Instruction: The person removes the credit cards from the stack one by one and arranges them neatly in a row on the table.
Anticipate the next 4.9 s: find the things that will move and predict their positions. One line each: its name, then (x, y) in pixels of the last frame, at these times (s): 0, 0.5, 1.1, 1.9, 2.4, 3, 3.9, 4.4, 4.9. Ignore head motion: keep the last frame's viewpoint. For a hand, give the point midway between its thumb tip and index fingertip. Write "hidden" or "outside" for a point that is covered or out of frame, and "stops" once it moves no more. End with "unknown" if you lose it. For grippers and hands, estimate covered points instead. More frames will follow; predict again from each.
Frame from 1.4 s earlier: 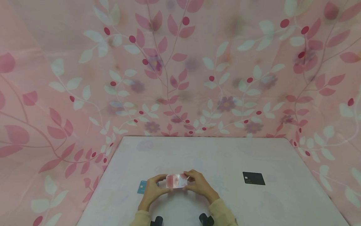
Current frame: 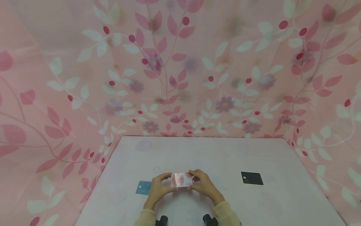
white card with red circle: (182, 180) (184, 179) (187, 180) (191, 180) (194, 179) (197, 179) (201, 178) (204, 179) (208, 177)
left hand: (174, 182) (176, 181) (179, 181) (183, 182) (186, 181) (190, 180) (195, 180) (197, 180) (200, 179)
right hand: (187, 180) (189, 181) (192, 181) (196, 182) (199, 181) (203, 181) (207, 181) (210, 180) (213, 179)

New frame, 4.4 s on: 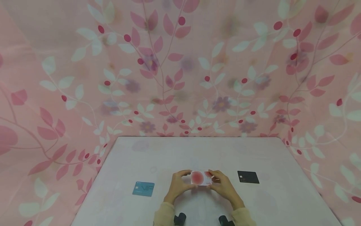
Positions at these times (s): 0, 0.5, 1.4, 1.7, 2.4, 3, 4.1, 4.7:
white card with red circle: (201, 178) (204, 177) (211, 174) (213, 174) (218, 173) (222, 173) (227, 175) (228, 175)
left hand: (194, 180) (197, 179) (204, 176) (206, 175) (211, 174) (215, 174) (220, 177) (221, 177)
right hand: (206, 180) (210, 179) (217, 176) (219, 175) (224, 174) (228, 174) (233, 178) (234, 178)

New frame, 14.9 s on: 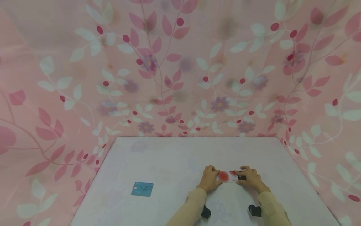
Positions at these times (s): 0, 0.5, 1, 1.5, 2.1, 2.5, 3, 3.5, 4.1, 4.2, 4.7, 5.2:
left hand: (220, 177) (220, 178) (219, 180) (219, 181) (220, 181) (220, 181) (220, 181) (220, 181) (217, 179) (217, 179) (212, 179) (207, 179)

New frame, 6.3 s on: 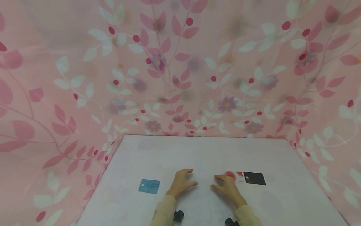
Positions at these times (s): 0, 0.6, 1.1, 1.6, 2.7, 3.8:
left hand: (194, 178) (181, 176) (174, 176) (165, 176) (149, 180) (148, 186)
right hand: (211, 183) (199, 182) (192, 182) (185, 182) (170, 183) (158, 187)

